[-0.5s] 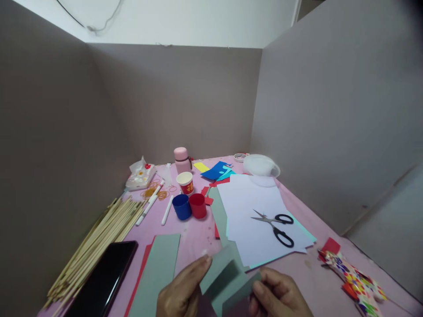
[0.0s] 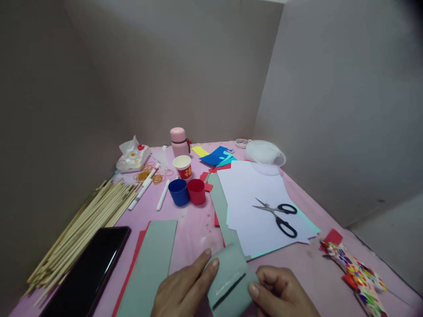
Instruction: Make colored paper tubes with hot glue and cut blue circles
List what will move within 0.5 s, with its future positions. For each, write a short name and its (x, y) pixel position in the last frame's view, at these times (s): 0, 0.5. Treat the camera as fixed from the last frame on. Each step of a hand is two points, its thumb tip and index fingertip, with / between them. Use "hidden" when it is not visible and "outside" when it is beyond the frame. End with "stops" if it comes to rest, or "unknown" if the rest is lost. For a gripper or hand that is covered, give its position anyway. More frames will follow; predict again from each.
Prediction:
left hand: (191, 287)/(213, 266) (203, 296)/(217, 272)

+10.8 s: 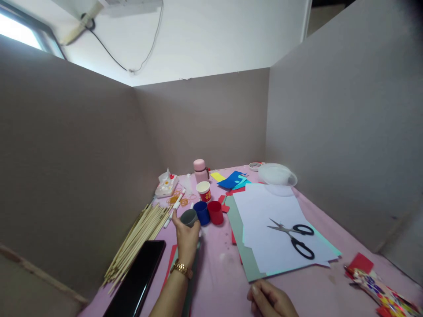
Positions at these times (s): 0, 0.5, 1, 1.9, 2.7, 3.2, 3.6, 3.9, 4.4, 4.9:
stack of grey-green and red paper strips: (173, 262) (173, 262) (178, 282) outside (196, 312) (200, 301) (202, 299) (204, 300) (204, 307) (202, 264)
turquoise paper strip with white edge: hidden hidden hidden hidden (207, 303) (196, 285) (195, 285) (190, 288) (143, 306) (191, 313)
left hand: (199, 218)/(175, 208) (200, 225)/(178, 207) (185, 283)/(171, 257) (162, 302)/(167, 290) (177, 302)/(175, 280) (203, 298)/(199, 316) (201, 296)/(198, 307) (198, 298)/(205, 308) (141, 295)/(142, 294) (179, 316)/outside

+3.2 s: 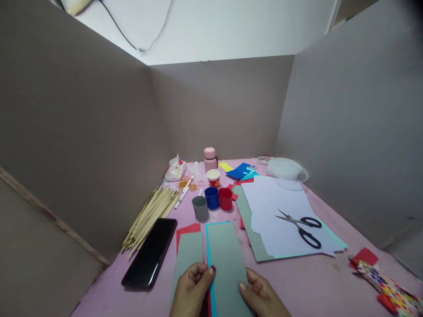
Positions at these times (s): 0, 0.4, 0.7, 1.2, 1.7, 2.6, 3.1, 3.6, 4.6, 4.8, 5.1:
stack of grey-green and red paper strips: (225, 264) (226, 263) (225, 264) (222, 273) (229, 231) stops
turquoise paper strip with white edge: (210, 255) (209, 256) (204, 258) (162, 268) (206, 277) (254, 251) (287, 233) (268, 242) (256, 268) (265, 274) (264, 278)
turquoise paper strip: hidden hidden hidden hidden hidden (213, 272) (213, 277) (208, 266) (199, 248) stops
left hand: (217, 266)/(212, 281) (216, 264)/(211, 274) (213, 266)/(217, 275) (161, 258)/(160, 258) (196, 278)/(192, 289) (223, 282)/(220, 272) (218, 252)/(216, 258) unknown
right hand: (242, 284)/(225, 272) (243, 281)/(226, 273) (242, 281)/(226, 273) (238, 276)/(229, 267) (212, 296)/(210, 280) (255, 251)/(260, 270) (281, 237)/(287, 260) (274, 242)/(282, 261) (282, 247)/(272, 265) (282, 252)/(275, 262) (275, 258)/(268, 263)

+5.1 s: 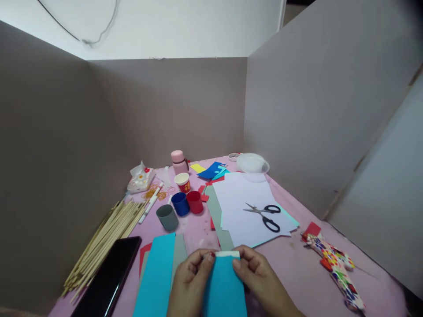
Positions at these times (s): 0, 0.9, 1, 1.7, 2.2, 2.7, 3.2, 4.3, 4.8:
turquoise paper strip with white edge: (225, 286) (223, 292) (223, 274) (242, 275) (226, 278) (227, 274) (226, 274) (228, 297) (227, 300)
left hand: (215, 253)/(218, 258) (205, 265)/(207, 273) (197, 257)/(198, 260) unknown
right hand: (234, 262)/(231, 267) (238, 244)/(231, 245) (255, 230)/(246, 227) (247, 238)/(249, 246) (239, 260)/(228, 254) (246, 271)/(224, 256) (245, 267)/(224, 260) (228, 312)/(223, 292) (230, 287)/(230, 293)

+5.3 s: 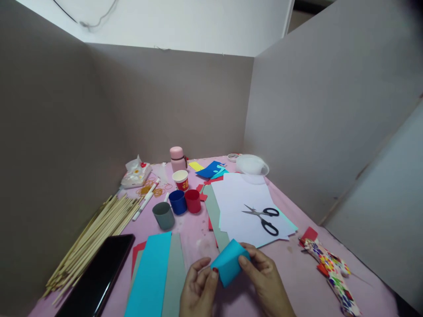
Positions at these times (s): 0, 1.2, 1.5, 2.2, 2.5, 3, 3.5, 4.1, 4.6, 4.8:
turquoise paper strip with white edge: (230, 262) (223, 254) (223, 252) (212, 248) (237, 270) (240, 262) (229, 272) (244, 272) (239, 270) (236, 268)
right hand: (239, 257)/(234, 259) (238, 266)/(234, 262) (269, 265)/(263, 268) (229, 314)/(226, 297) (245, 238)/(242, 226) (249, 240)/(246, 235) (246, 264)/(228, 261) (254, 235)/(254, 233) (258, 239)/(251, 226) (250, 245)/(247, 228)

